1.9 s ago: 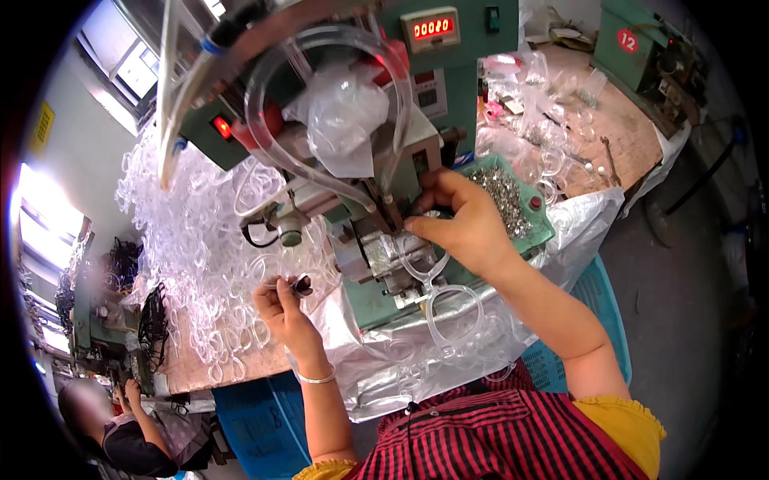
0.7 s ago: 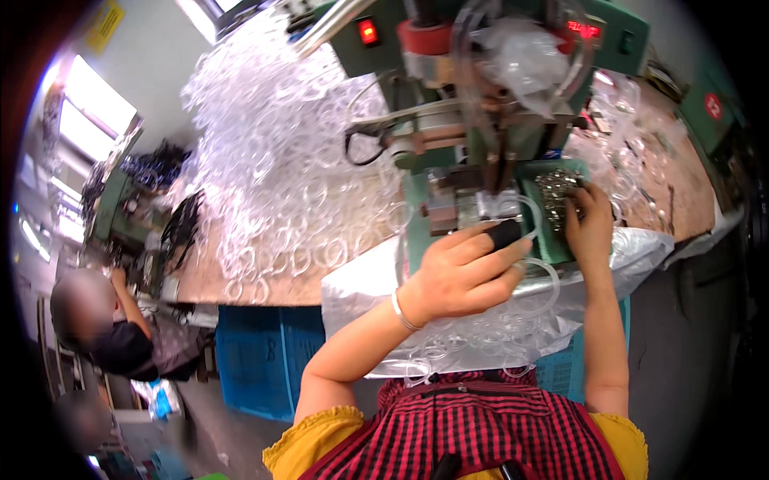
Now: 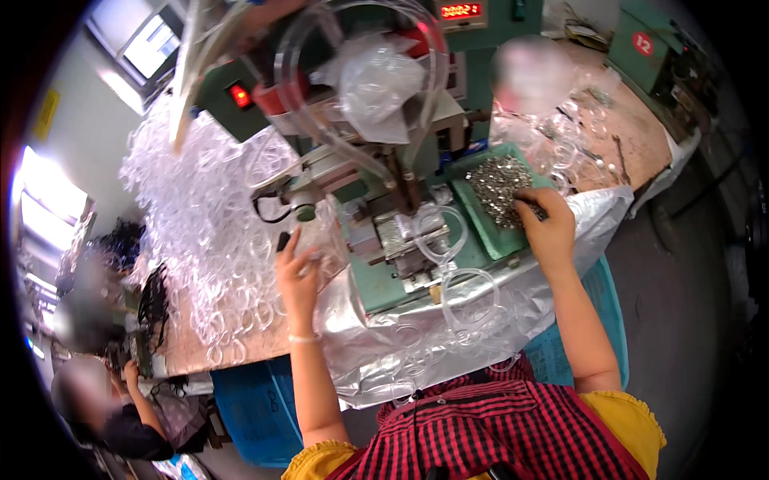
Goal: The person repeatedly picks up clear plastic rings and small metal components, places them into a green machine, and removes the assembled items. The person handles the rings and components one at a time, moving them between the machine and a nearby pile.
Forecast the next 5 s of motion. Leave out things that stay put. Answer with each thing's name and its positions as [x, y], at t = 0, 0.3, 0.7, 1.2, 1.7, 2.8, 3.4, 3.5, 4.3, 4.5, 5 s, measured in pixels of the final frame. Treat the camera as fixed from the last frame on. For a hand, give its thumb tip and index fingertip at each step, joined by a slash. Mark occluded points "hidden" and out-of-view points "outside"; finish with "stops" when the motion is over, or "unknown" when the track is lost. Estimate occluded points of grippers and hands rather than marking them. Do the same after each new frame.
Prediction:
clear plastic eyeglass frame: hidden [261, 262] [298, 266] [297, 211] [453, 266] [452, 268] [452, 268] [452, 268] hidden hidden hidden
clear plastic eyeglass frame: hidden hidden hidden hidden hidden hidden [266, 260] [253, 260] [460, 261] [466, 259] [450, 270]
left hand: [316, 259]/[316, 247] [257, 262]/[258, 253] [294, 262]/[293, 262] [265, 230]/[262, 214] [446, 273]/[446, 285] [255, 233]/[247, 243] [242, 265]/[251, 245] [212, 270]/[227, 236] [448, 286]/[461, 268] [458, 280]/[477, 259] [500, 469]/outside
right hand: [522, 204]/[522, 193] [538, 237]/[537, 225] [431, 205]/[433, 166] [419, 220]/[417, 171] [504, 199]/[506, 187] [548, 211]/[545, 202] [432, 203]/[433, 163] [421, 206]/[418, 165] [511, 189]/[516, 183] [530, 186]/[528, 181] [528, 190]/[526, 181]

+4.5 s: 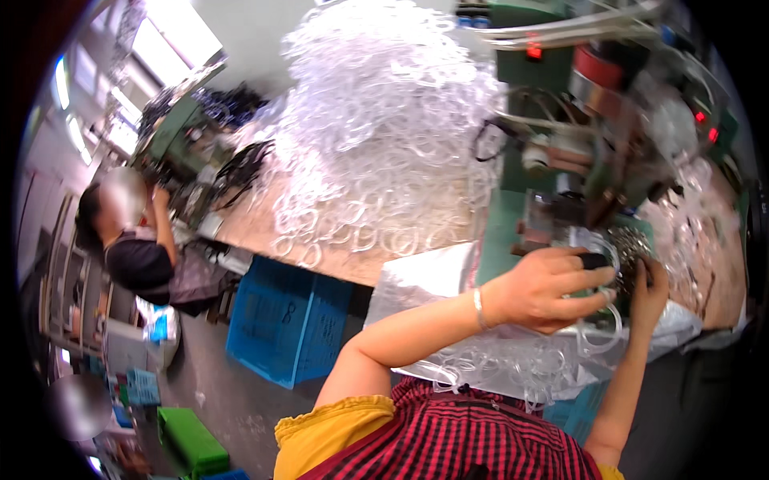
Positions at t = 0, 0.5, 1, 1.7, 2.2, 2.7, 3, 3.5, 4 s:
clear plastic eyeglass frame: hidden hidden hidden [320, 202] [579, 300] [599, 289] [592, 290] stops
left hand: [578, 306]/[606, 296] [597, 462]/[605, 469] [373, 221]/[376, 209] [323, 191]/[319, 188] [565, 319]/[565, 312] [584, 316]/[588, 306] [518, 272]/[523, 265] [399, 154]/[395, 156] [409, 177]/[421, 188]
right hand: [642, 264]/[642, 259] [639, 266]/[641, 258] [647, 317]/[649, 311] [585, 234]/[600, 201] [626, 295]/[642, 274] [632, 269]/[638, 257] [633, 252]/[636, 241] [627, 230]/[626, 221] [628, 297]/[629, 290]

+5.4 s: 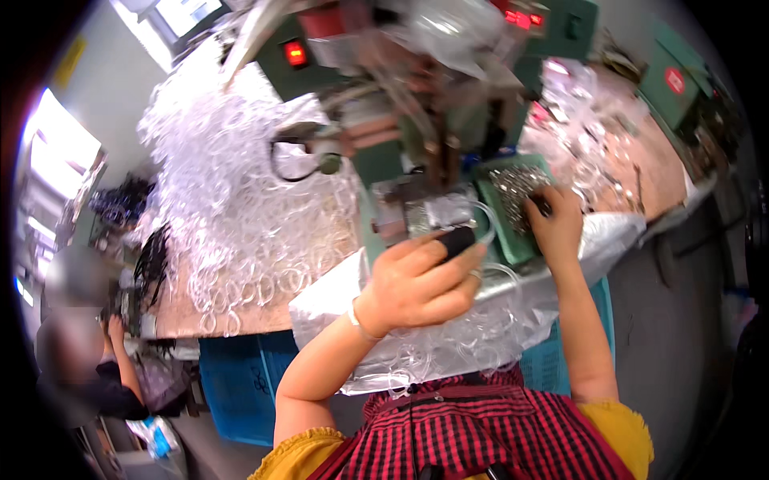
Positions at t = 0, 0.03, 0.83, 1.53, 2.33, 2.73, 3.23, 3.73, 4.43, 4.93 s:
clear plastic eyeglass frame: hidden hidden hidden [287, 243] [470, 279] [482, 255] stops
clear plastic eyeglass frame: hidden hidden hidden hidden hidden hidden hidden hidden [302, 233] [365, 160]
left hand: [467, 272]/[469, 278] [468, 271]/[470, 277] [286, 216]/[276, 219] [287, 234]/[292, 233] [472, 331]/[465, 319] [485, 311]/[478, 303] [361, 267]/[349, 264] [293, 203]/[292, 192] [309, 222]/[308, 220] [376, 170]/[364, 161]
right hand: [531, 202]/[537, 196] [526, 205]/[531, 198] [523, 195]/[524, 185] [456, 201]/[466, 164] [522, 239]/[531, 212] [540, 197]/[544, 190] [551, 206]/[550, 196] [541, 199]/[538, 188] [483, 185]/[485, 147] [468, 199]/[479, 150]

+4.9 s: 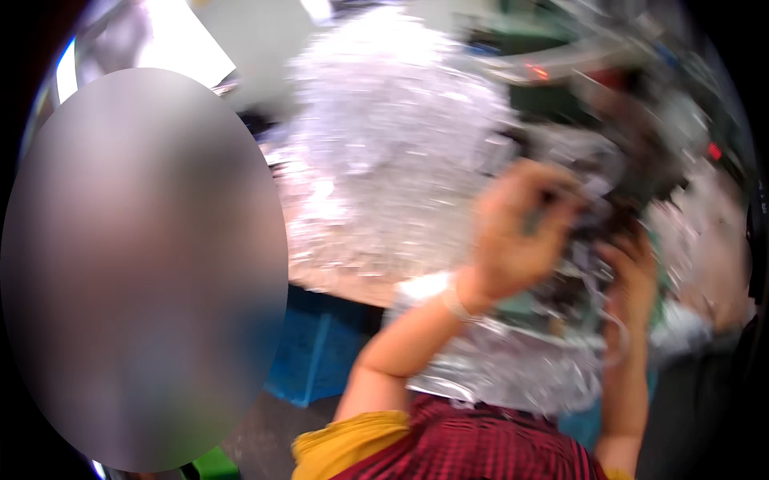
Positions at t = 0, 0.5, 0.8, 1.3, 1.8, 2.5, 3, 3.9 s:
clear plastic eyeglass frame: [577, 192] [567, 192] [609, 308] [606, 309] [602, 310] [602, 310] [602, 310] hidden
clear plastic eyeglass frame: hidden hidden hidden hidden hidden [400, 230] [441, 244] [575, 306]
left hand: [566, 201]/[564, 190] [533, 205]/[528, 203] [579, 320]/[586, 327] [561, 320]/[564, 318] [429, 218]/[425, 207] [425, 207]/[424, 207] [439, 212]/[471, 226] [604, 273]/[618, 313]
right hand: [604, 252]/[621, 210] [594, 257]/[607, 219] [635, 309]/[648, 297] [631, 276]/[634, 266] [621, 267]/[625, 261] [641, 310]/[644, 298] [598, 246]/[610, 209] [645, 268]/[650, 262]

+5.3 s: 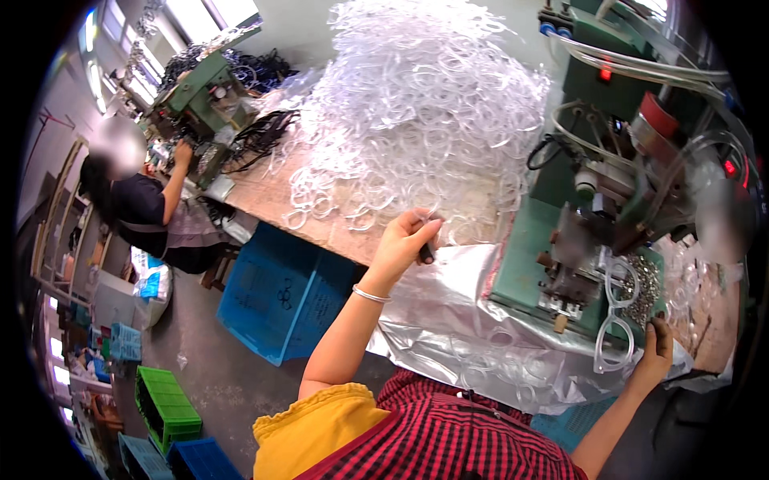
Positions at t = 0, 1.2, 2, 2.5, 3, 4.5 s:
clear plastic eyeglass frame: [430, 228] [608, 327] [614, 311] [614, 311] [614, 311] hidden
left hand: [438, 222]/[441, 224] [607, 305]/[607, 336] [527, 292]/[528, 295] [342, 195]/[346, 181] [349, 180]/[350, 177] [594, 316]/[600, 319]
right hand: [652, 325]/[654, 318] [634, 324]/[649, 312] [653, 274]/[658, 263] [641, 270]/[644, 259] [640, 323]/[643, 312] [640, 298]/[646, 296]

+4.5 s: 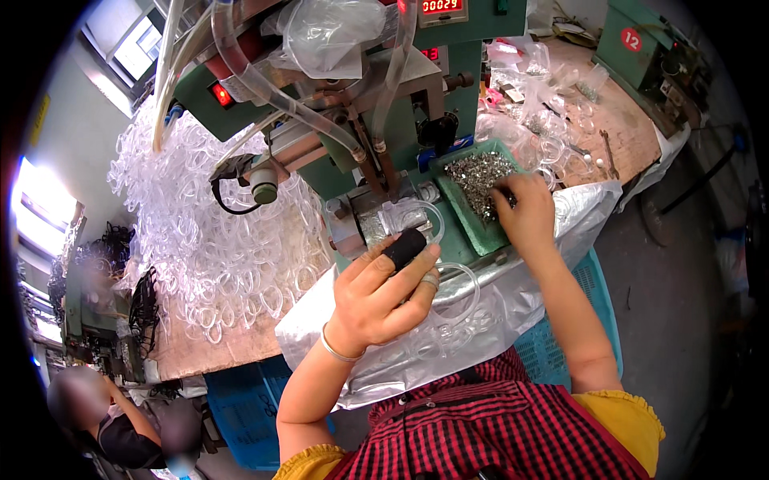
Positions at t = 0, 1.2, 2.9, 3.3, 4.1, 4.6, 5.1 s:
clear plastic eyeglass frame: [429, 257] [467, 243] hidden hidden hidden hidden hidden
left hand: [429, 274]/[428, 278] [226, 272]/[225, 263] [457, 290]/[427, 279] [316, 281]/[311, 272] [272, 222]/[258, 243] [267, 246]/[257, 242] [234, 245]/[234, 238]
right hand: [500, 194]/[504, 187] [493, 189]/[493, 179] [487, 192]/[490, 183] [505, 181]/[504, 173] [528, 226]/[526, 213] [418, 202]/[421, 160] [398, 205]/[397, 160]

